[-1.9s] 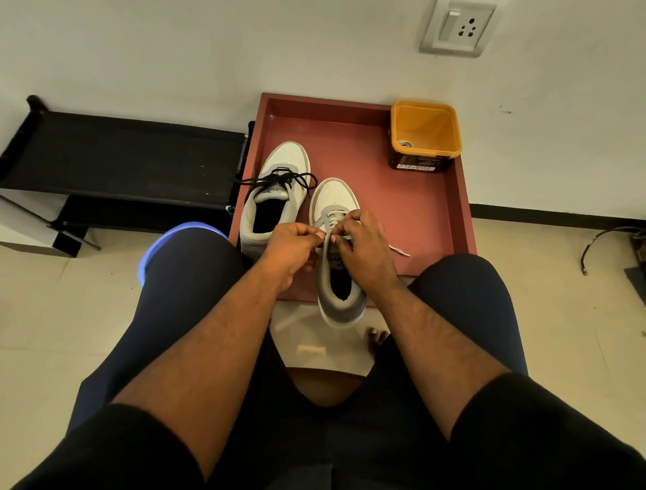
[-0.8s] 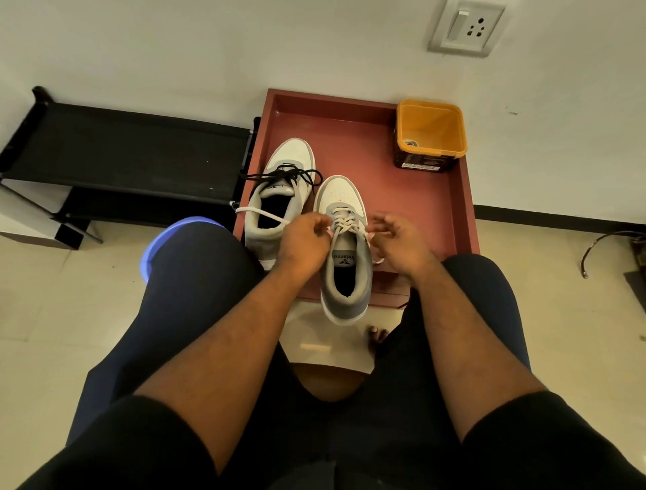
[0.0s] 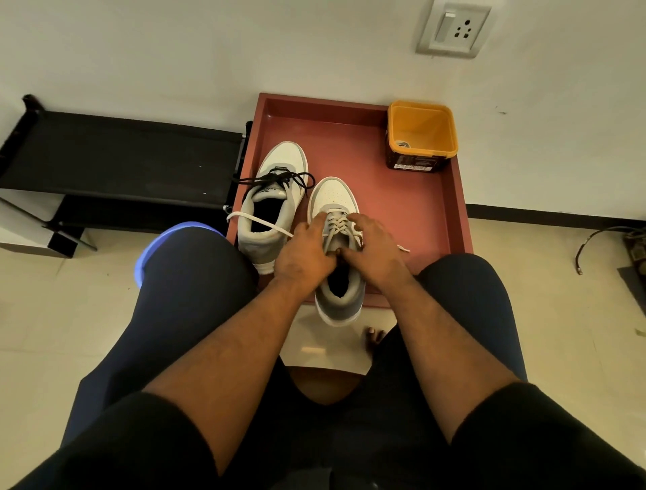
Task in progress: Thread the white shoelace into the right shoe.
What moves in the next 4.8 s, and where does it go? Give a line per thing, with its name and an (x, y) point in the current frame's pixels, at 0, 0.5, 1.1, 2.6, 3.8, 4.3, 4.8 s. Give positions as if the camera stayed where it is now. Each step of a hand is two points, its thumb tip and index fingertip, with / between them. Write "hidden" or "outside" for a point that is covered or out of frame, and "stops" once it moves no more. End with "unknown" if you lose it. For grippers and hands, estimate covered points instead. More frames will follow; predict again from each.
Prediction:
white shoelace: (338, 226) (347, 219) (344, 218) (356, 221) (325, 218) stops
left hand: (336, 251)/(326, 216) (325, 222)/(332, 173) (315, 221)/(324, 199) (339, 228)/(351, 204) (312, 226)/(319, 223) (307, 213)/(307, 201) (327, 238)/(318, 251)
right hand: (342, 249)/(346, 218) (346, 225)/(351, 217) (365, 224)/(360, 230) (383, 226)/(370, 206) (344, 218)/(347, 217) (346, 225)/(342, 205) (340, 219)/(338, 217)

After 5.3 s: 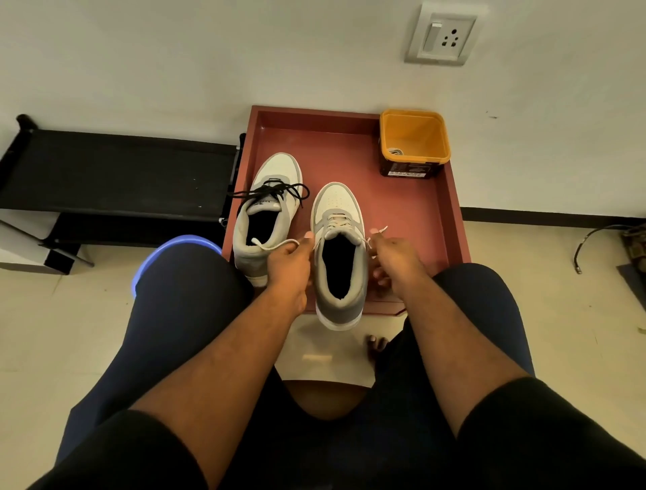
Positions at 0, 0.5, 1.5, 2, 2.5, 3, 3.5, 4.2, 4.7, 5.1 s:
white shoelace: (338, 223) (338, 227) (340, 228) (347, 210) (348, 210) (337, 186) (339, 186) (338, 198) (336, 216) (340, 221)
left hand: (311, 234)/(315, 248) (318, 244)/(315, 248) (318, 198)/(322, 209) (359, 144)/(364, 147) (365, 137)/(369, 146) (359, 118)/(371, 124) (344, 200)/(352, 209) (342, 204)/(343, 217) (329, 200)/(324, 193) (318, 215)/(331, 217)
right hand: (371, 233)/(368, 254) (380, 232)/(391, 227) (380, 184)/(378, 207) (372, 125)/(365, 132) (378, 121)/(366, 125) (338, 182)/(328, 175) (331, 178)/(326, 180) (343, 182)/(338, 180) (335, 208)/(330, 199) (348, 209)/(334, 208)

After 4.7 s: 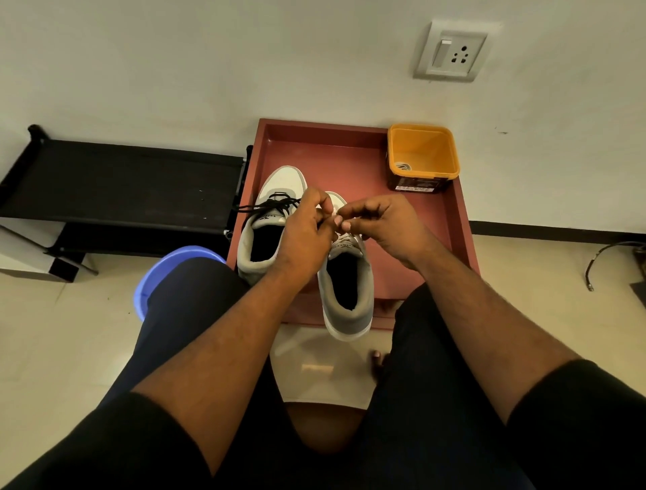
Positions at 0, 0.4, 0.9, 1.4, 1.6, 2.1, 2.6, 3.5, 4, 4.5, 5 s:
white shoelace: (343, 234) (347, 239) (351, 232) (345, 239) (346, 238) (345, 240) (343, 237) (357, 200) (353, 219) (343, 236) (345, 236)
left hand: (336, 217)/(331, 212) (325, 232)/(338, 235) (356, 235)/(356, 234) (286, 243)/(278, 236) (321, 243)/(325, 225) (305, 243)/(310, 244) (299, 199)/(288, 195) (350, 220)/(357, 214) (354, 211)/(358, 201) (330, 239)/(337, 218) (314, 221)/(312, 220)
right hand: (342, 226)/(338, 217) (356, 226)/(341, 226) (358, 230)/(345, 231) (402, 241)/(393, 234) (374, 238)/(363, 220) (382, 237)/(375, 244) (364, 195)/(360, 182) (355, 190)/(367, 175) (350, 241)/(366, 233) (356, 238)/(352, 220) (370, 237)/(365, 236)

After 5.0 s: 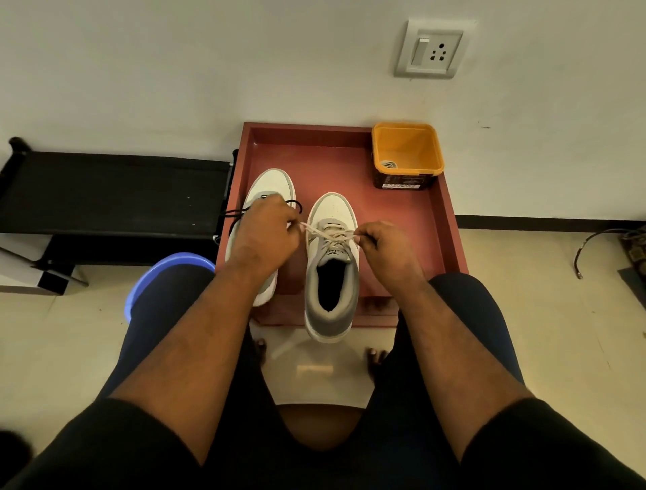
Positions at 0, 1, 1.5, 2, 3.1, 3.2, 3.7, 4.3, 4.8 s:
white and grey sneaker (right foot): (332, 267) (332, 267) (332, 267) (332, 267) (332, 267) (332, 267) (338, 266) (340, 269) (340, 252)
white shoelace: (332, 235) (336, 231) (340, 228) (333, 234) (338, 235) (338, 235) (338, 241) (338, 241) (339, 219)
left hand: (300, 222)/(298, 222) (328, 226)/(321, 206) (344, 229)/(338, 219) (329, 225)/(329, 225) (321, 225)/(320, 241) (315, 228)/(312, 243) (332, 244)/(312, 229) (334, 273)/(326, 232) (331, 242)/(335, 231)
right hand: (357, 236)/(352, 235) (340, 228)/(355, 208) (342, 231)/(342, 226) (341, 233)/(334, 229) (360, 231)/(368, 228) (364, 234)/(370, 232) (347, 267)/(354, 242) (349, 251)/(351, 247) (352, 229)/(354, 231)

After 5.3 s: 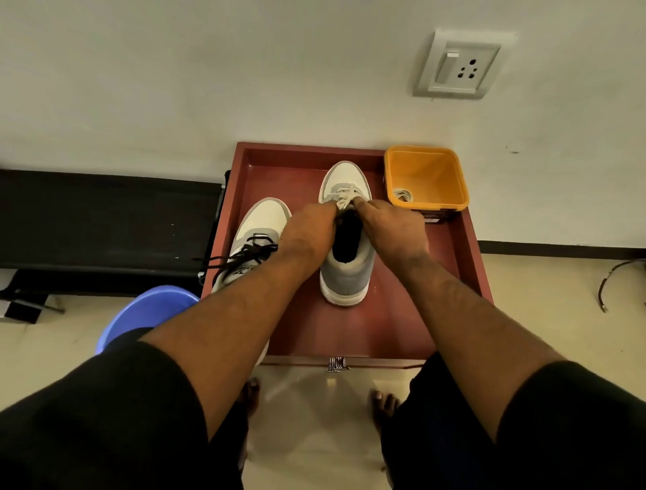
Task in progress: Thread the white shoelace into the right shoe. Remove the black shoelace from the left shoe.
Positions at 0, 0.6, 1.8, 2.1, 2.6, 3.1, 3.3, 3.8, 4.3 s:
white and grey sneaker (left foot): (251, 258) (260, 285) (282, 351) stops
black shoelace: (245, 256) (260, 260) (281, 330) (282, 332) (275, 343) (287, 329) stops
left hand: (334, 212)/(333, 216) (231, 303)/(236, 258) (261, 329)/(238, 275) (257, 323)/(229, 257) (103, 278)/(102, 265) (278, 318)/(283, 290) (284, 324)/(285, 309) (261, 300)/(252, 283) (125, 287)/(67, 269)
right hand: (368, 224)/(360, 200) (268, 306)/(270, 276) (328, 321)/(301, 305) (334, 306)/(326, 299) (456, 271)/(455, 261) (311, 323)/(309, 304) (294, 333)/(294, 310) (323, 313)/(337, 296) (430, 273)/(456, 250)

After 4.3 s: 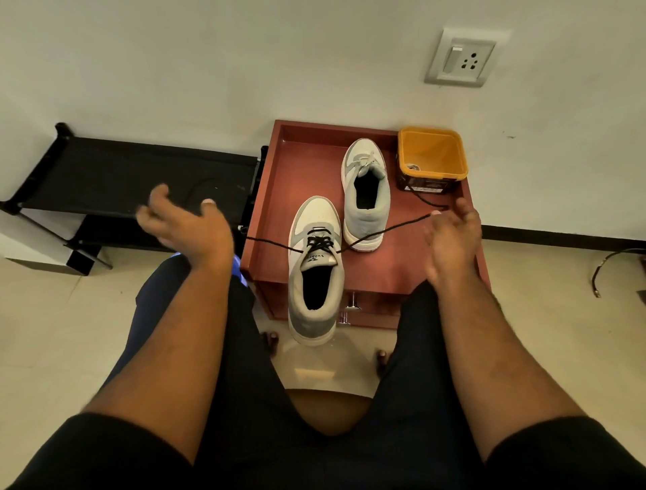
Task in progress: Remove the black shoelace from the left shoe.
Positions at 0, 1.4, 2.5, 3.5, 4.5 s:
black shoelace: (320, 241) (323, 239) (347, 244) (333, 242) (317, 235)
left hand: (206, 205)/(168, 188) (301, 246)/(303, 258) (302, 244)/(304, 252) (327, 247)/(327, 238) (258, 199)/(252, 192)
right hand: (431, 213)/(452, 198) (337, 238)/(343, 213) (413, 212)/(420, 205) (331, 246)/(333, 243) (334, 248)/(333, 243)

